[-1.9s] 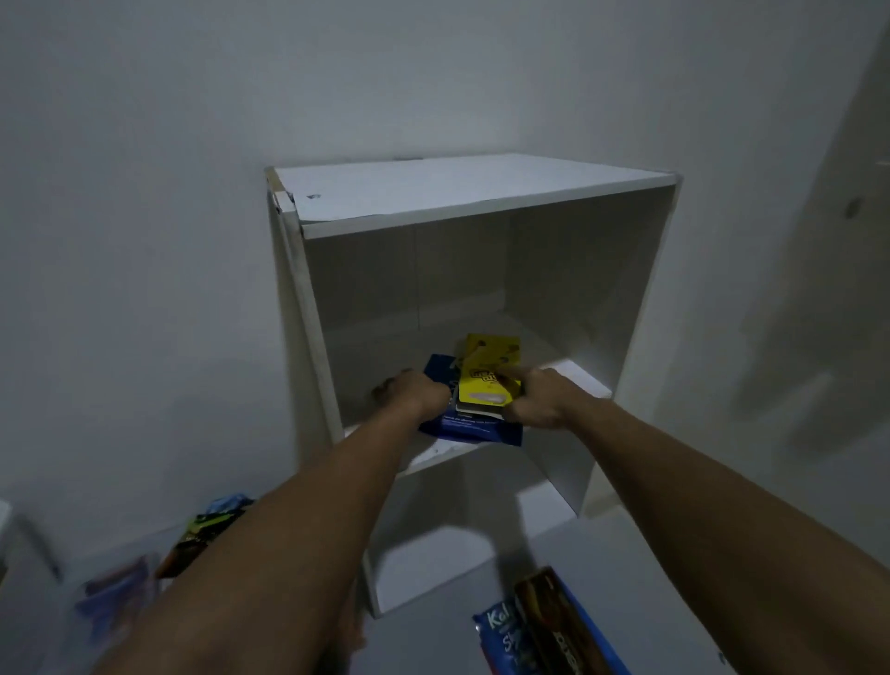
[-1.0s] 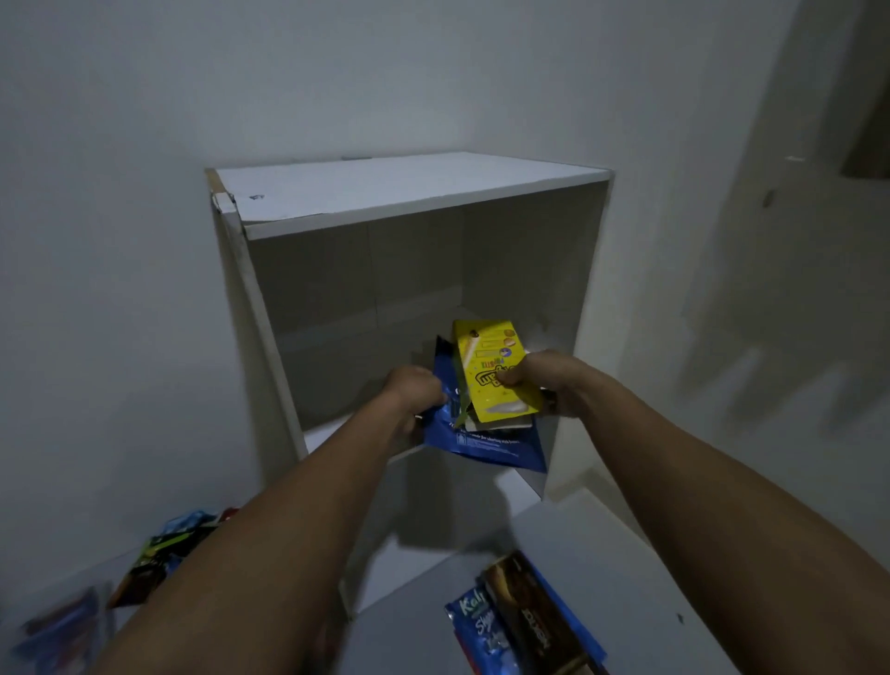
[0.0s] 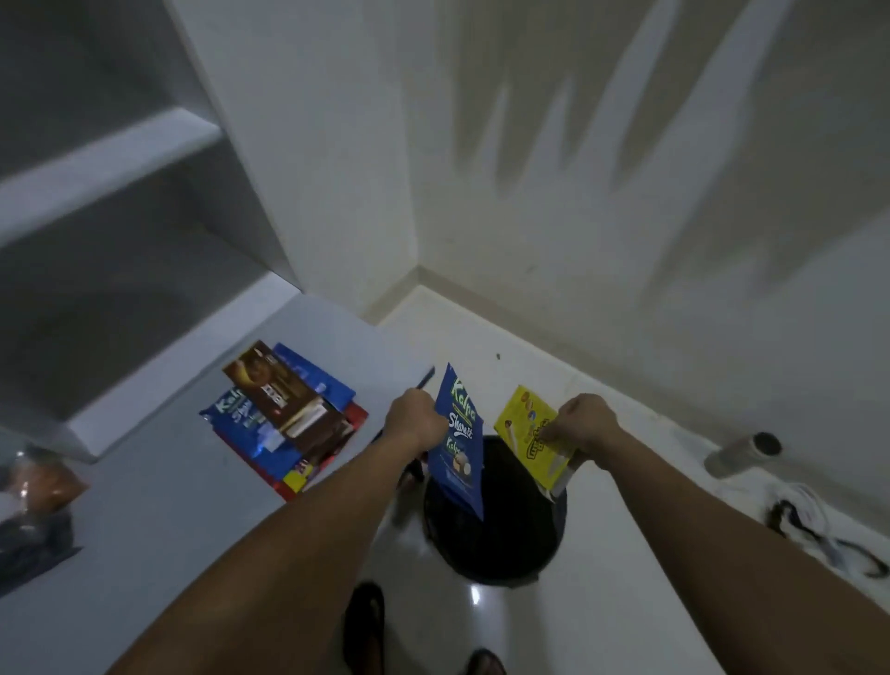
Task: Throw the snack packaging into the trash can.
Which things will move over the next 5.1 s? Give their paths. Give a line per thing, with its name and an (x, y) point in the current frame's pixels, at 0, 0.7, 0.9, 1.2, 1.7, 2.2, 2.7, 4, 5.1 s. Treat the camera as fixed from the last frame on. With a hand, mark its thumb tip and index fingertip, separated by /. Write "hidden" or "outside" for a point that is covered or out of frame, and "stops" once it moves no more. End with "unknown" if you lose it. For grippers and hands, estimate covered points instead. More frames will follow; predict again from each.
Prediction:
blue snack pouch: (458, 443) (474, 508) (474, 508) (474, 508) (474, 508) (474, 508) (474, 508) hidden hidden
yellow snack box: (537, 438) (494, 522) (494, 522) (494, 522) (494, 522) (494, 522) (494, 522) hidden hidden
brown Nextar box: (288, 399) (288, 399) (288, 399) (288, 399) (288, 399) (275, 388) (281, 383) (531, 485) (500, 539)
bunch of blue and red snack wrappers: (260, 440) (260, 440) (260, 440) (260, 440) (260, 440) (269, 444) (268, 435) (477, 480) (465, 538)
left hand: (439, 424)/(436, 427) (474, 479)/(459, 477) (468, 467)/(453, 468) (461, 426)/(442, 435) (261, 351)/(267, 357) (237, 415)/(233, 421) (254, 411)/(234, 407) (472, 472)/(467, 449) (410, 413)/(387, 391)
right hand: (537, 441)/(563, 433) (522, 483)/(550, 484) (522, 474)/(537, 480) (495, 425)/(512, 424) (334, 384)/(358, 374) (275, 441)/(309, 394) (283, 430)/(318, 390) (521, 516)/(550, 505) (435, 416)/(452, 372)

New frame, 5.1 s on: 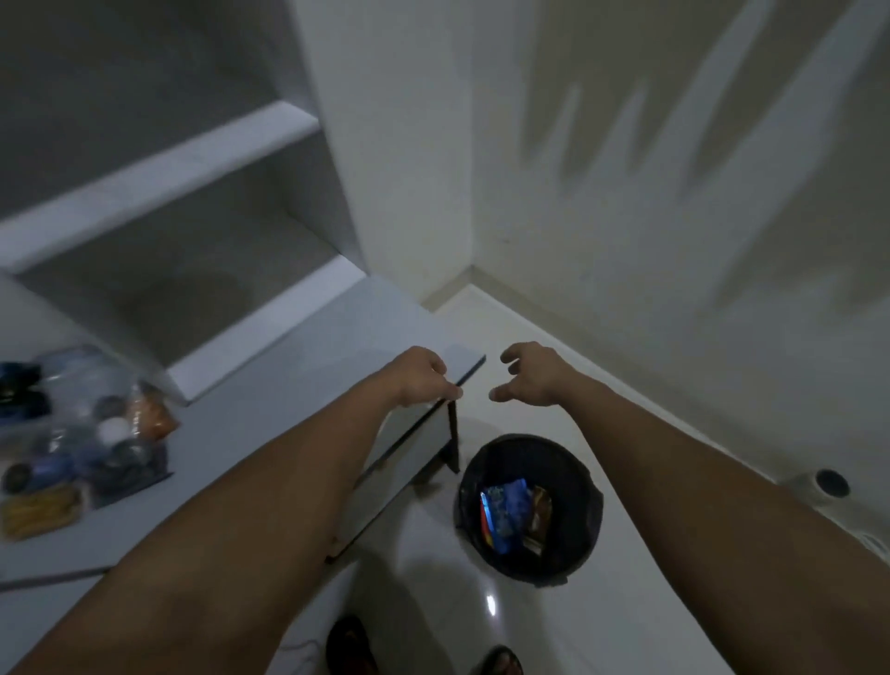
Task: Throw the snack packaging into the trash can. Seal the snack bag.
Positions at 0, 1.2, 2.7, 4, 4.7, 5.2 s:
left hand: (465, 390)/(444, 370) outside outside outside outside outside
right hand: (487, 395)/(505, 359) outside outside outside outside outside

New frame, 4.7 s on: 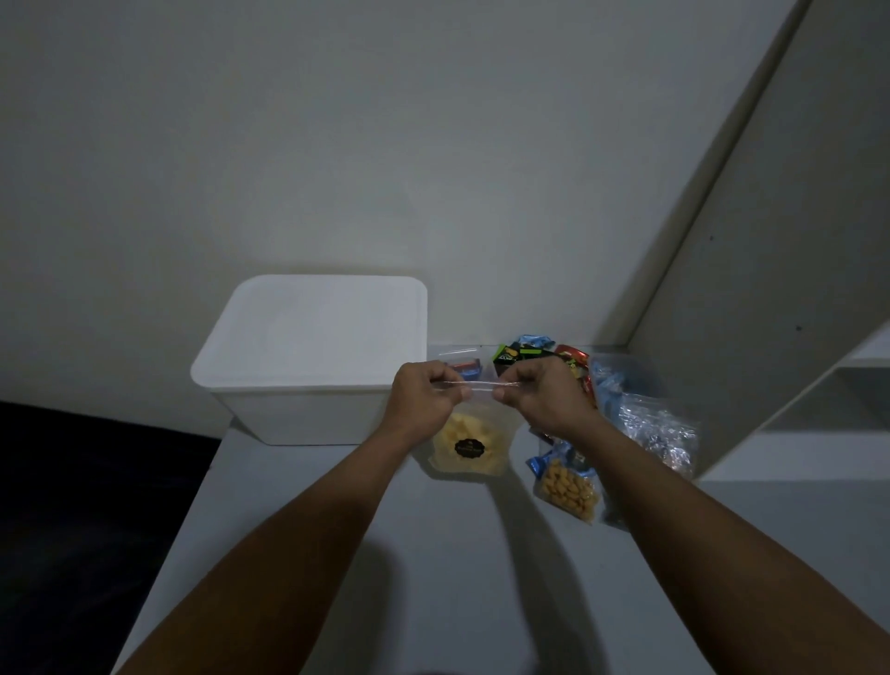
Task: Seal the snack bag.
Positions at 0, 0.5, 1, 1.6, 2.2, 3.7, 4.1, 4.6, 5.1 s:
zip bag of pale yellow chips: (470, 433) (478, 433) (476, 437) (463, 435) (461, 432) (466, 446) (451, 447) (418, 451) (435, 452)
left hand: (469, 391)/(468, 386) (474, 395)/(468, 389) (471, 393)/(469, 389) (473, 390)/(471, 386) (444, 382)/(442, 381) (439, 411)/(447, 411) (406, 417)/(412, 421) (382, 422)/(371, 422) (476, 425)/(470, 439)
right hand: (493, 390)/(495, 392) (488, 393)/(490, 392) (488, 392)/(491, 396) (490, 393)/(492, 391) (523, 400)/(521, 397) (498, 402)/(495, 413) (471, 408)/(474, 405) (452, 397)/(451, 393) (558, 401)/(561, 395)

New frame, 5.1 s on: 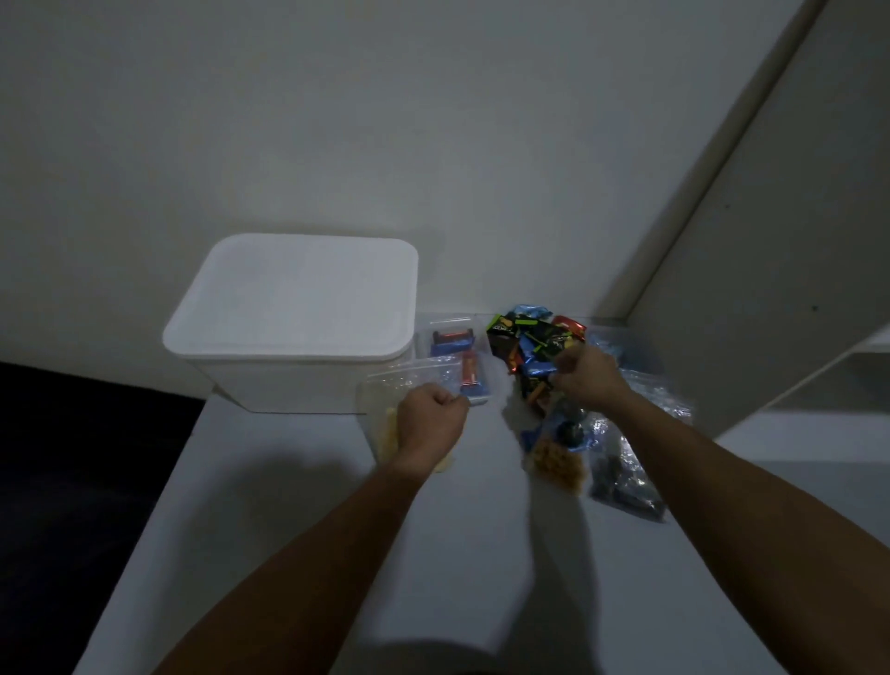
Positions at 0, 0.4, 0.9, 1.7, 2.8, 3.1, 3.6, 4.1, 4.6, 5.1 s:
small zip bag of golden snacks: (563, 448) (563, 448) (545, 459) (517, 442) (505, 400) (509, 390) (500, 397) (491, 395) (494, 388) (511, 378)
left hand: (463, 400)/(455, 415) (537, 415)/(540, 419) (544, 413)/(546, 423) (498, 408)/(496, 380) (506, 360)/(504, 356) (497, 355)/(494, 349) (500, 355)/(500, 351) (499, 355)/(497, 350) (483, 355)/(474, 347) (500, 343)/(495, 357)
right hand: (550, 377)/(555, 370) (602, 417)/(601, 392) (583, 442)/(572, 431) (540, 413)/(535, 415) (523, 367)/(526, 330) (528, 360)/(532, 326) (517, 368)/(528, 327) (531, 367)/(540, 336) (542, 363)/(547, 348) (531, 363)/(540, 337)

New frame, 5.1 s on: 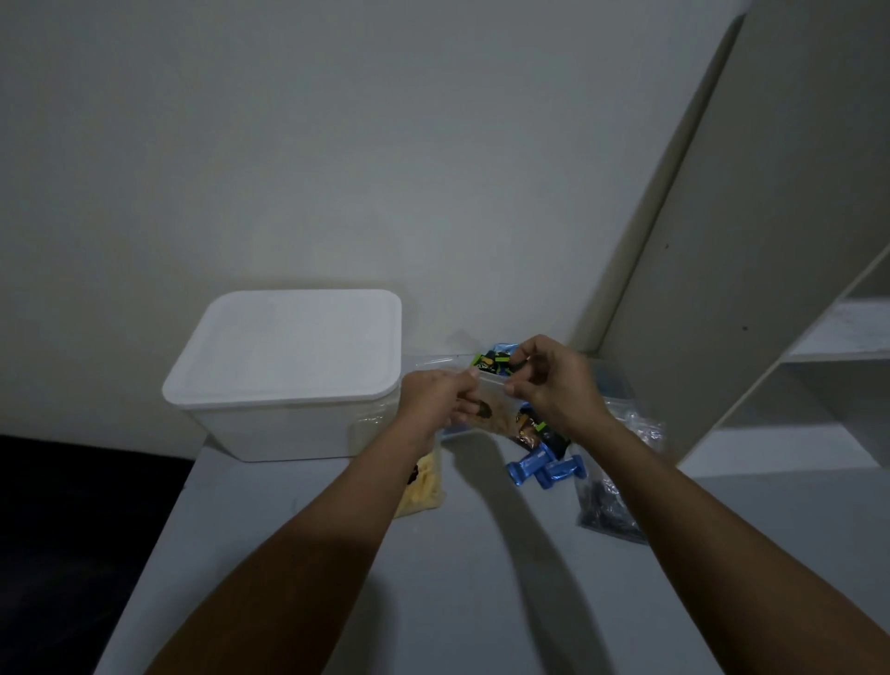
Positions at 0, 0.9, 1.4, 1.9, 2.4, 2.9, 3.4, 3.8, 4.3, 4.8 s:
small zip bag of golden snacks: (492, 408) (480, 423) (488, 436) (426, 485) (422, 496) (429, 494) stops
zip bag of dark cookies: (615, 498) (615, 498) (615, 498) (615, 498) (615, 498) (615, 498) (648, 467) (637, 458) (562, 420) (522, 425)
left hand: (479, 374)/(476, 387) (477, 402)/(479, 399) (456, 413)/(454, 386) (402, 474)/(402, 477) (409, 465)/(394, 434) (530, 432)/(535, 424) (607, 465)/(594, 439) (588, 437)/(593, 432) (520, 396)/(518, 375) (505, 378)/(507, 372)
right hand: (508, 391)/(514, 366) (502, 401)/(507, 381) (505, 396)/(505, 378) (443, 440)/(444, 442) (450, 432)/(449, 429) (589, 424)/(590, 420) (645, 461)/(645, 470) (648, 442)/(654, 430) (585, 396)/(567, 402) (553, 379)/(549, 385)

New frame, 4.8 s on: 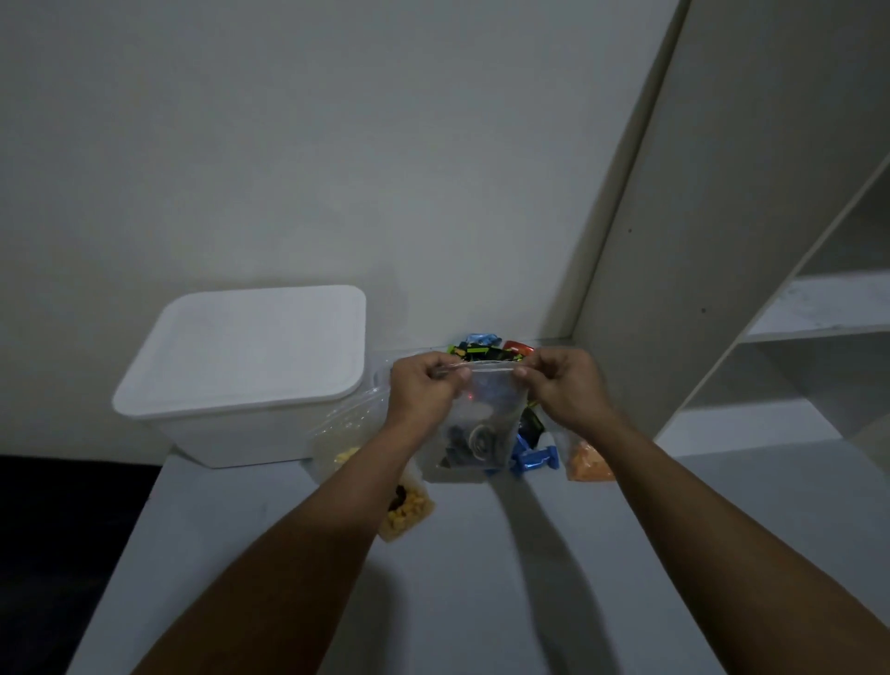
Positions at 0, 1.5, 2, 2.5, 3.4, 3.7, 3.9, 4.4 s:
zip bag of dark cookies: (476, 420) (468, 404) (466, 406) (474, 410) (415, 503) (403, 493) stops
zip bag of orange snacks: (588, 455) (588, 455) (588, 455) (588, 455) (588, 455) (588, 455) (588, 455) (611, 422)
left hand: (466, 371)/(467, 365) (449, 357)/(435, 351) (453, 365)/(460, 367) (433, 390)/(431, 365) (389, 468)/(371, 440) (482, 420)/(474, 405) (544, 420)/(544, 411) (582, 417)/(578, 400)
right hand: (515, 369)/(511, 376) (498, 360)/(498, 361) (486, 373)/(487, 367) (485, 375)/(482, 384) (449, 434)/(448, 419) (547, 415)/(546, 412) (596, 431)/(597, 428) (610, 417)/(610, 419)

